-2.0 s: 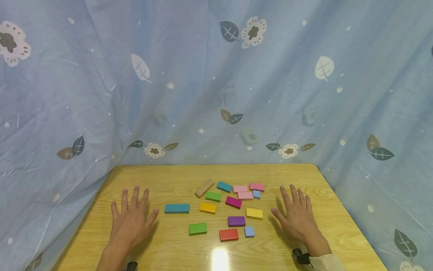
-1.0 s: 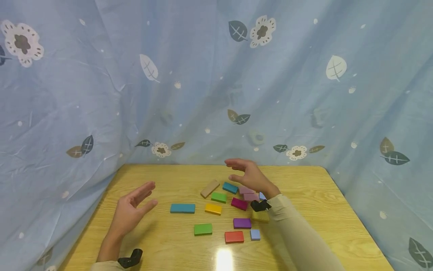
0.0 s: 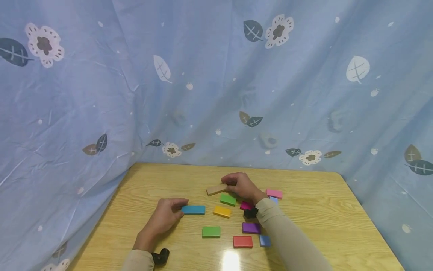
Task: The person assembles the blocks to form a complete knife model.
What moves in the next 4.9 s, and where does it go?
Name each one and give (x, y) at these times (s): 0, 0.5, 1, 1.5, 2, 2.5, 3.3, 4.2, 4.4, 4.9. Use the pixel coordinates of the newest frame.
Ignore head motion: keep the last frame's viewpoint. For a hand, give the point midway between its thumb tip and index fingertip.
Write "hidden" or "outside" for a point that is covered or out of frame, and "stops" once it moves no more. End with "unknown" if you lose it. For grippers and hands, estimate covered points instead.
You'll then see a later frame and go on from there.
long blue block: (194, 210) (164, 197) (176, 206) (187, 209) (191, 210) stops
long tan wooden block: (217, 189) (202, 189) (208, 207) (223, 212) (215, 211) stops
left hand: (186, 209) (156, 200) (167, 207) (179, 209) (182, 209) (186, 210) stops
right hand: (224, 185) (211, 189) (217, 206) (232, 212) (224, 212) (226, 212) (232, 211) (234, 200) (233, 200) (239, 206)

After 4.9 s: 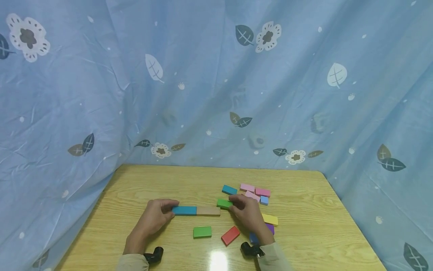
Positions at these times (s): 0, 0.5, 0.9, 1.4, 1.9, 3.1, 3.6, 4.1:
green block: (225, 204) (233, 211) (229, 211) stops
yellow block: (270, 220) (270, 220) (270, 220) (270, 220) (270, 220) (280, 221) (282, 222) (264, 210)
right hand: (230, 204) (239, 210) (234, 211) (232, 212) (238, 209) (286, 222) (288, 222) (270, 209)

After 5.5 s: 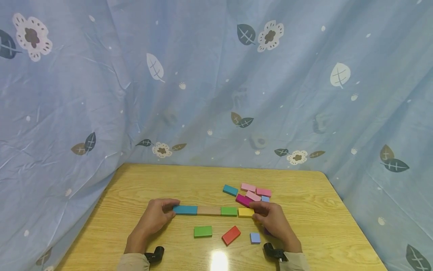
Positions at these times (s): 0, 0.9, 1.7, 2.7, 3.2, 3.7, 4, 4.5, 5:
right hand: (252, 212) (250, 212) (250, 212) (271, 217) (272, 218) (274, 217) (274, 219) (274, 213) (267, 213)

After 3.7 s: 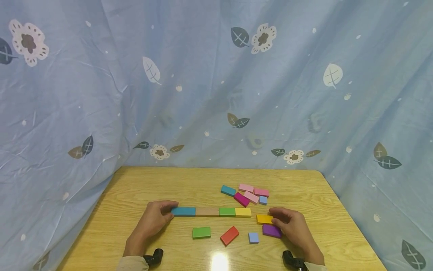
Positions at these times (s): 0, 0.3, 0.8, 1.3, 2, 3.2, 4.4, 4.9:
purple block: (271, 230) (271, 230) (271, 230) (271, 230) (271, 230) (271, 230) (260, 222) (237, 218)
right hand: (272, 217) (272, 218) (271, 212) (265, 212) (267, 213) (273, 217) (267, 223) (243, 219)

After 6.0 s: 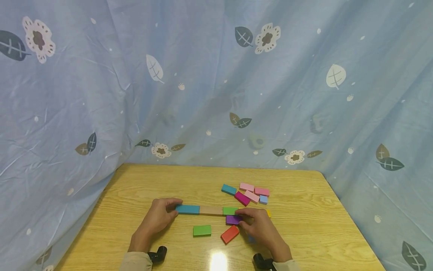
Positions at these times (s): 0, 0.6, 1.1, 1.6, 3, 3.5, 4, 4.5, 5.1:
green block: (202, 230) (202, 230) (202, 230) (202, 230) (216, 220) stops
right hand: (238, 220) (236, 221) (228, 220) (213, 229) (222, 220) (223, 221) (224, 220) (237, 223) (234, 231)

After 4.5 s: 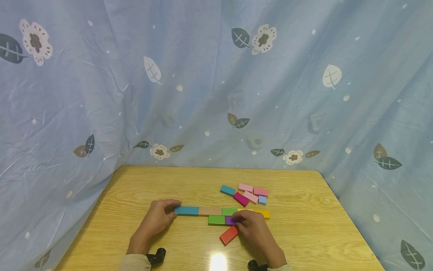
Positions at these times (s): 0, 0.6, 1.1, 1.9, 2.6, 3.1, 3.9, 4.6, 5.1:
red block: (229, 236) (229, 236) (229, 240) (218, 236) (215, 232) stops
right hand: (235, 223) (233, 231) (235, 238) (222, 239) (215, 235) (215, 232) (230, 214) (270, 186) (267, 190)

